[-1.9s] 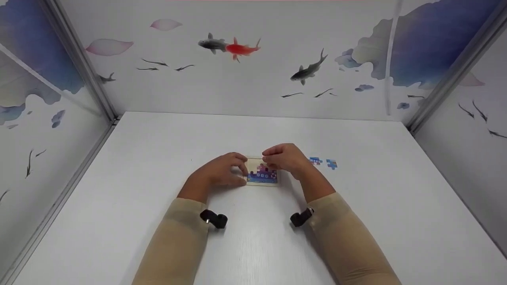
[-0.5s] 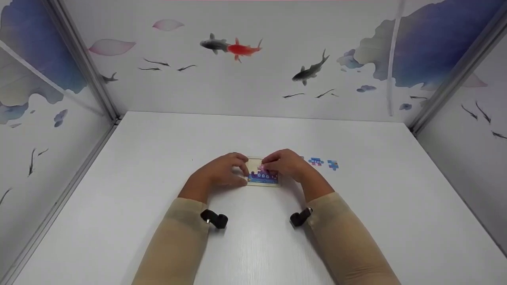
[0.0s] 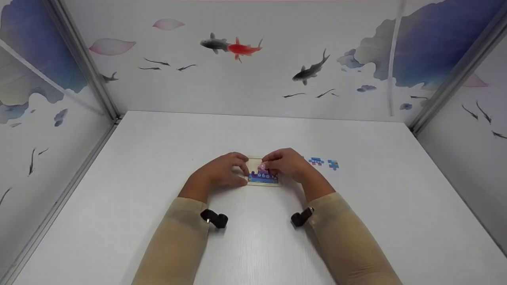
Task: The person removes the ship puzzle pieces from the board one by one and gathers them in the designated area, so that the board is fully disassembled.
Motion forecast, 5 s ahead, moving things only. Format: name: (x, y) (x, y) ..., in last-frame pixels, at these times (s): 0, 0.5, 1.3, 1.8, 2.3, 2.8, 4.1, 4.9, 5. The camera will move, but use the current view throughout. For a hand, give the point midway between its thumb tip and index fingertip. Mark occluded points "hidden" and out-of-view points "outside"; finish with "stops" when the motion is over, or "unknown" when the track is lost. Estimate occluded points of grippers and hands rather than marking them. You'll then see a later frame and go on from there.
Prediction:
pink puzzle piece: (263, 168) (264, 168) (274, 162) (298, 164) (322, 170) (320, 173) (319, 174) hidden hidden
right hand: (267, 164) (269, 163) (279, 156) (302, 158) (326, 164) (325, 168) (322, 165) (291, 163) (288, 162)

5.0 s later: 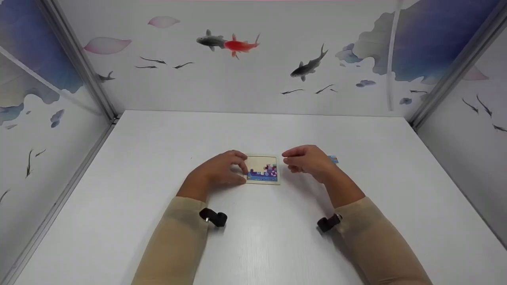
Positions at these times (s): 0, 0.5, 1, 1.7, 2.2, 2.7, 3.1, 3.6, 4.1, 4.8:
purple and white puzzle piece: (271, 167) (271, 167) (271, 167) (270, 168) (271, 168) (270, 168) (270, 168) (271, 167) (271, 167) (291, 159)
right hand: (287, 159) (275, 155) (278, 162) (277, 167) (277, 167) (277, 167) (278, 166) (279, 166) (279, 165) (299, 155)

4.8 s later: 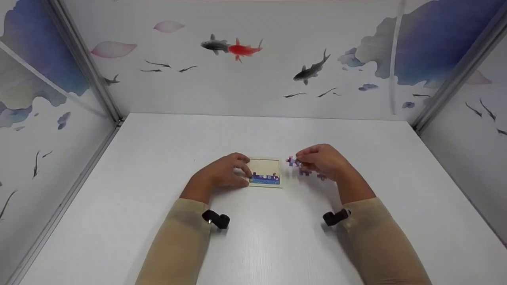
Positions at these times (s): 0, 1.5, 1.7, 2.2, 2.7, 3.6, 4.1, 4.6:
purple and white puzzle piece: (293, 162) (338, 174) stops
right hand: (301, 158) (345, 169) (345, 169) (341, 166) (313, 164) (268, 162) (265, 164) (263, 172)

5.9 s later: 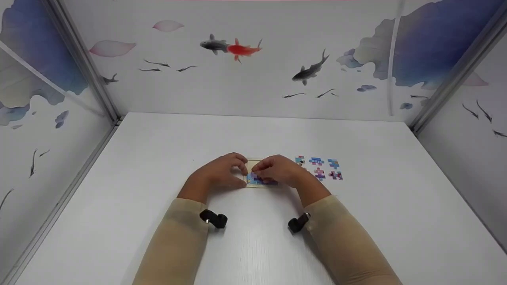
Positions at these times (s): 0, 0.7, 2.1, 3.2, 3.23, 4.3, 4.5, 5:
blue corner puzzle piece with dark purple tab: (253, 178) (253, 178) (270, 177) (303, 182) (303, 182) (304, 184) stops
right hand: (259, 173) (259, 172) (276, 170) (310, 177) (310, 178) (308, 177) (300, 179) (282, 177)

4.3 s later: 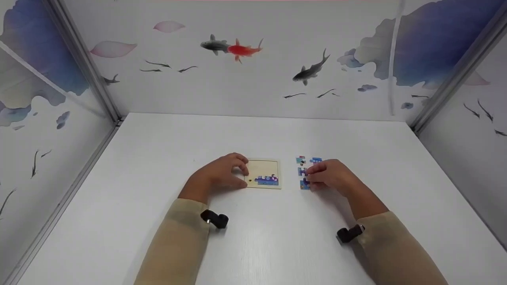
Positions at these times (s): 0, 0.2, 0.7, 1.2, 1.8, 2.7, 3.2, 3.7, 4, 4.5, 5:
blue edge puzzle piece with portholes: (263, 180) (263, 180) (263, 180) (263, 180) (263, 180) (262, 181) (262, 180) (262, 180) (262, 180) (264, 179) (294, 172)
right hand: (309, 177) (301, 179) (283, 177) (268, 168) (270, 176) (270, 180) (271, 178) (271, 177) (271, 176) (273, 174) (301, 169)

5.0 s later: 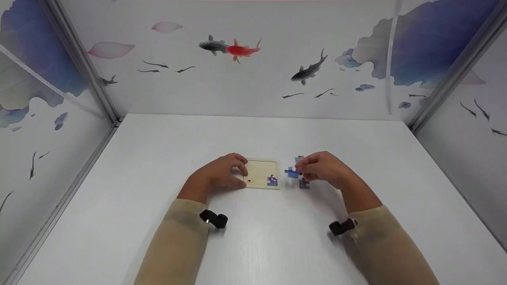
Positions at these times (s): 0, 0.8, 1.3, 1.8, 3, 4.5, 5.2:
blue edge puzzle piece with portholes: (292, 172) (321, 182) (322, 184) (321, 185) hidden hidden hidden
right hand: (300, 169) (328, 178) (328, 180) (329, 180) (303, 176) (276, 177) (277, 175)

